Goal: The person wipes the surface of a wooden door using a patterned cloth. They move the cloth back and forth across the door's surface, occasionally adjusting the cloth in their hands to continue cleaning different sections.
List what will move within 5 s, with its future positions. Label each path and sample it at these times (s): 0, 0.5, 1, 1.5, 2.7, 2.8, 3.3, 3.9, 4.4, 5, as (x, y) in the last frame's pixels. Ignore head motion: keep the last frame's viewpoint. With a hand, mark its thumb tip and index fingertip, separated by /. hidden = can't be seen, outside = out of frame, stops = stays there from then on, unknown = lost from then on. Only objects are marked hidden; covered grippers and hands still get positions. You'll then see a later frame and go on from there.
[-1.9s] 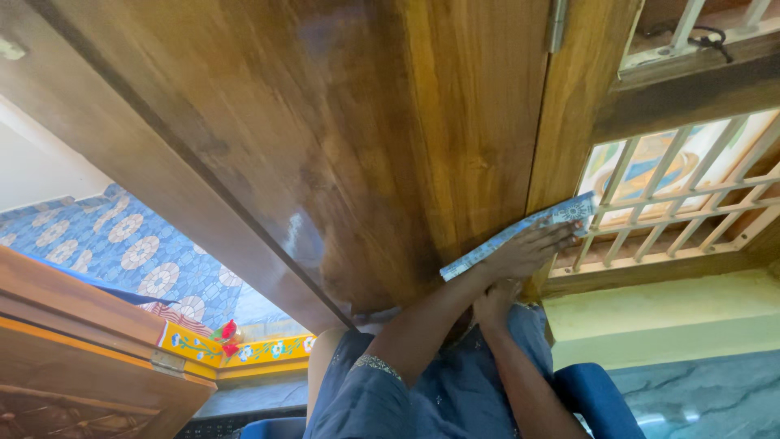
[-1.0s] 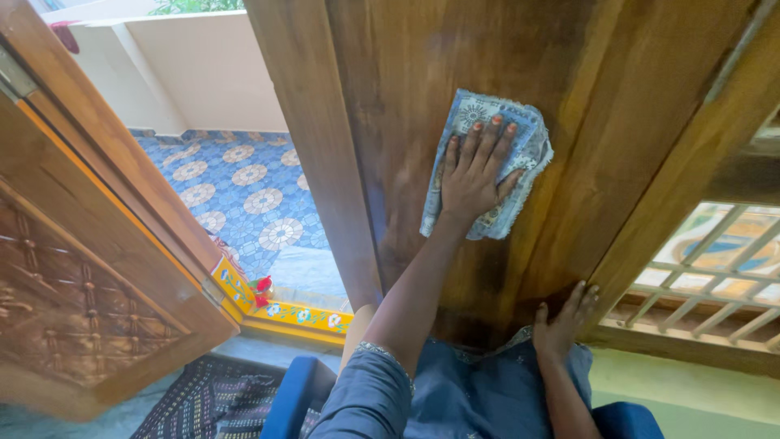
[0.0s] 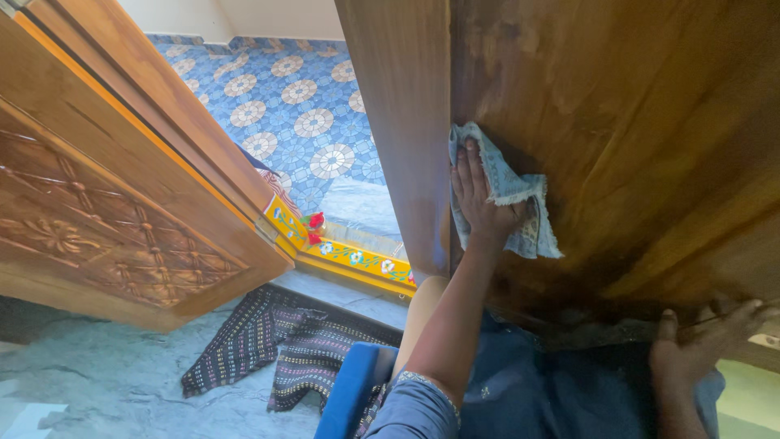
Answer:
blue patterned cloth: (502, 195) (493, 243) (389, 238) (423, 192) (623, 171) (629, 187) (602, 257) outside outside (707, 304)
left hand: (520, 182)/(487, 146) (516, 243)/(477, 225) (461, 216)/(416, 192) (448, 187)/(382, 171) (669, 206)/(669, 156) (667, 225)/(679, 182) (620, 281)/(672, 271) outside (774, 310)/outside (703, 324)/(779, 338)
right hand: (667, 314)/(756, 307) (657, 325)/(734, 318) (668, 324)/(719, 319) (666, 324)/(724, 329) (681, 321)/(772, 313) (681, 322)/(772, 314) (676, 323)/(765, 314) (677, 328)/(763, 317) (736, 340)/outside (756, 349)/outside

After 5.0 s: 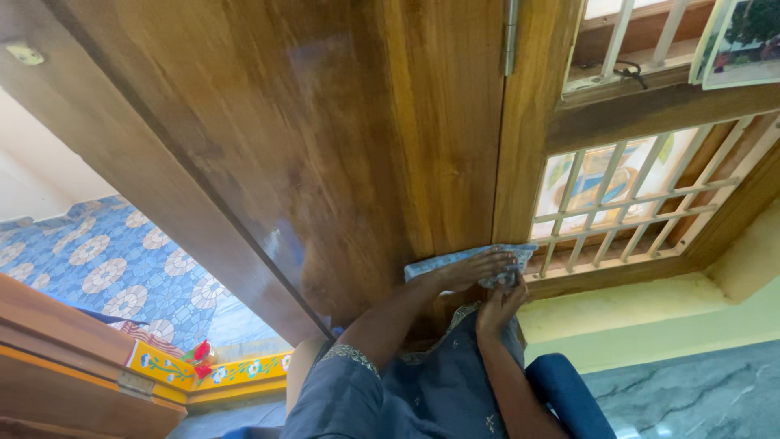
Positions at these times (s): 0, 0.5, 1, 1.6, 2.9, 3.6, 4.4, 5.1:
blue patterned cloth: (475, 265) (469, 205) (409, 190) (307, 236) (404, 263) (394, 299) (256, 282) (292, 311)
left hand: (483, 279)/(514, 266) (477, 218)/(505, 192) (431, 199)/(420, 162) (325, 226)/(291, 208) (433, 262)/(432, 244) (415, 308)/(418, 292) (273, 266)/(234, 272) (296, 296)/(261, 307)
right hand: (501, 280)/(516, 271) (501, 281)/(510, 272) (500, 284)/(499, 277) (467, 285)/(482, 267) (429, 283)/(436, 263) (425, 295)/(432, 267) stops

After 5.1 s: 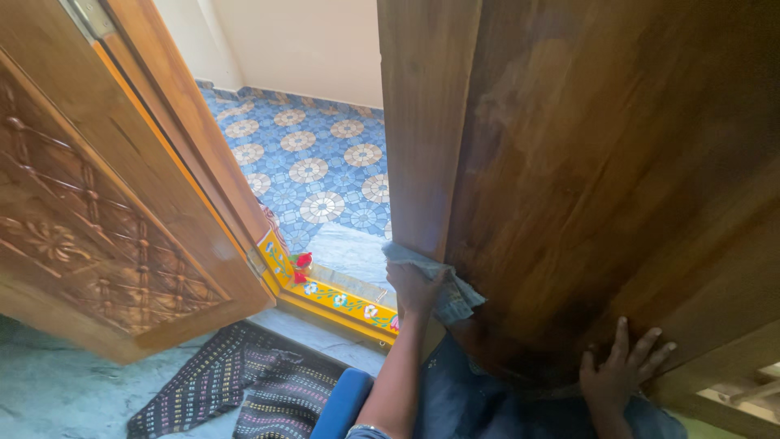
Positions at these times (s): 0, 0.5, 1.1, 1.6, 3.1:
blue patterned cloth: (436, 280) (454, 211) (653, 229) (565, 271) (629, 221)
left hand: (449, 270)/(407, 259) (487, 203)/(439, 172) (699, 261)/(694, 222) (585, 291)/(609, 268) (468, 244)/(459, 216)
right hand: (589, 352)/(623, 321) (597, 352)/(628, 320) (604, 359)/(636, 327) (604, 358)/(634, 326) (647, 191)/(637, 145)

